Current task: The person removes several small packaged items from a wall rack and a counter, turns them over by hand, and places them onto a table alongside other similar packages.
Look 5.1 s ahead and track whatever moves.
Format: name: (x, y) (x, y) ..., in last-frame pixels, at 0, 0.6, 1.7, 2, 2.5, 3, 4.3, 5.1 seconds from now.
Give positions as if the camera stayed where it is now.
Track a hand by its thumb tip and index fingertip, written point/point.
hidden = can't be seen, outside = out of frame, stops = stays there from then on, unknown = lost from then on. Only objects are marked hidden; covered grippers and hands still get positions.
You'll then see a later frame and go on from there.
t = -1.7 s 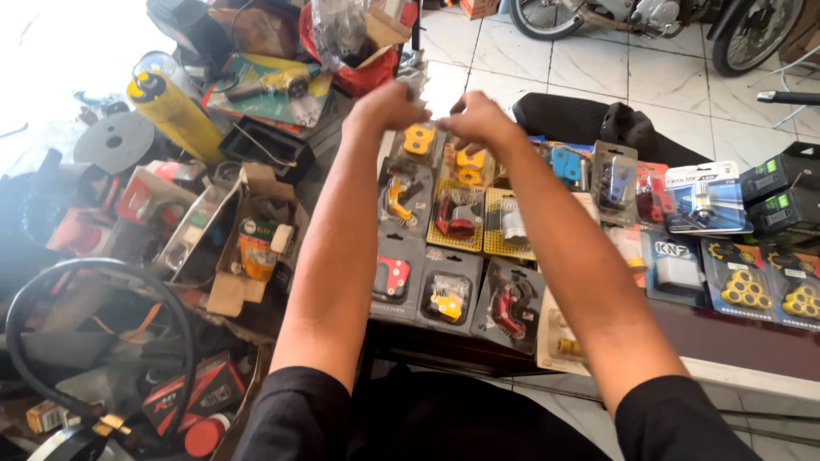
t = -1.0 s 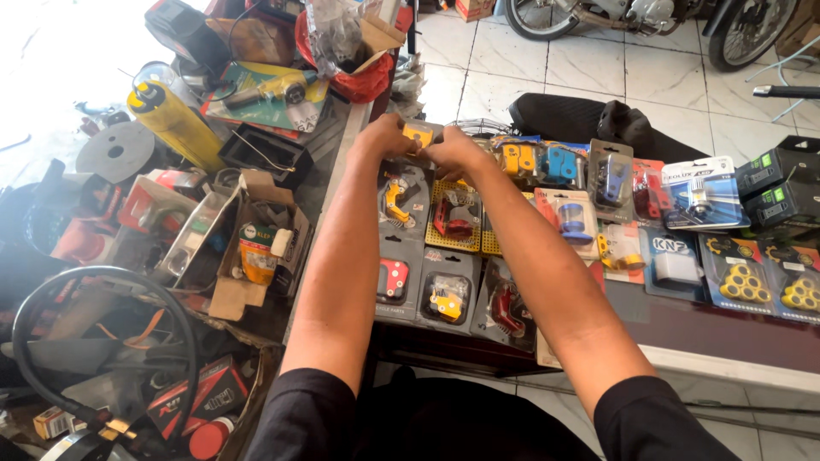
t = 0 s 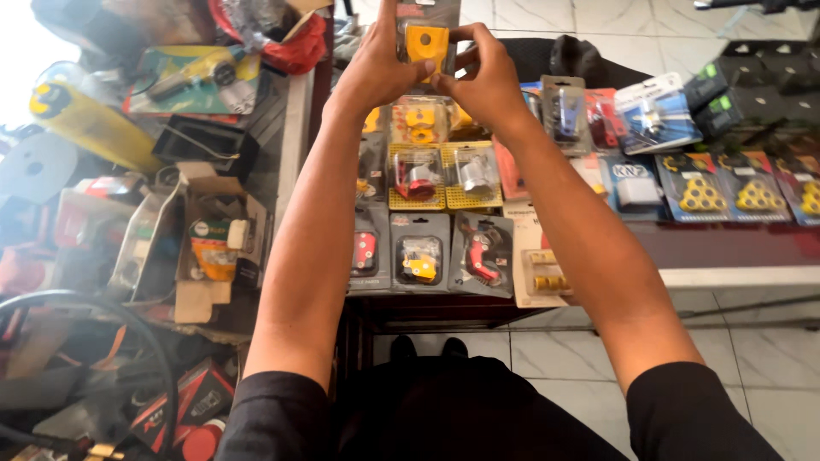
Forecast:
gray blister pack with yellow metal part: (427, 46) outside outside outside outside outside hidden hidden
left hand: (429, 68)/outside outside outside outside outside unknown
right hand: (435, 80)/(449, 40) outside outside outside outside outside unknown

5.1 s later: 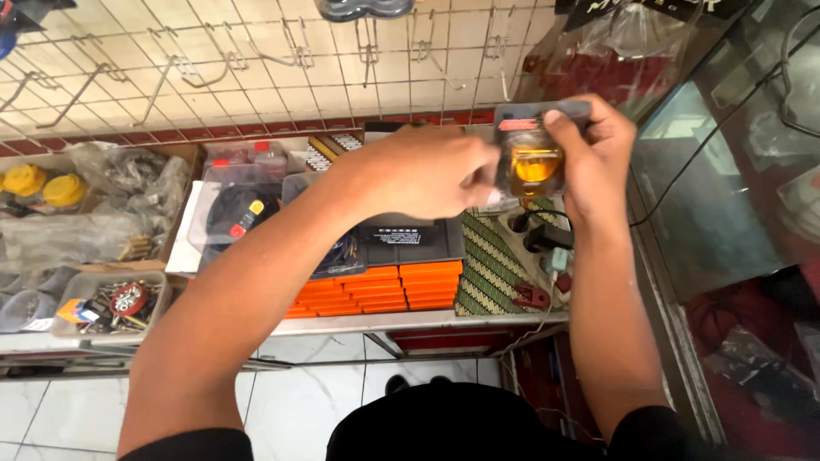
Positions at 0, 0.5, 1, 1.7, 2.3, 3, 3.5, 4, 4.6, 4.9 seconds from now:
gray blister pack with yellow metal part: (536, 156) (527, 134) (522, 134) (519, 136) (532, 45) (508, 36) (525, 28) (525, 44) (486, 76) (486, 76)
left hand: (494, 199)/(476, 189) (522, 108)/(518, 78) (509, 109)/(516, 78) (525, 106)/(521, 81) (520, 86)/(522, 42) (492, 11)/outside (497, 1)/outside (520, 17)/outside (450, 128)/(431, 79) (257, 317)/(214, 270)
right hand: (549, 116)/(554, 117) (540, 94)/(541, 92) (534, 95)/(534, 95) (535, 99)/(534, 99) (527, 25)/(540, 22) (474, 67)/outside (490, 72)/(521, 2) (490, 103)/(529, 27) (520, 172)/(524, 122) (331, 333)/(297, 304)

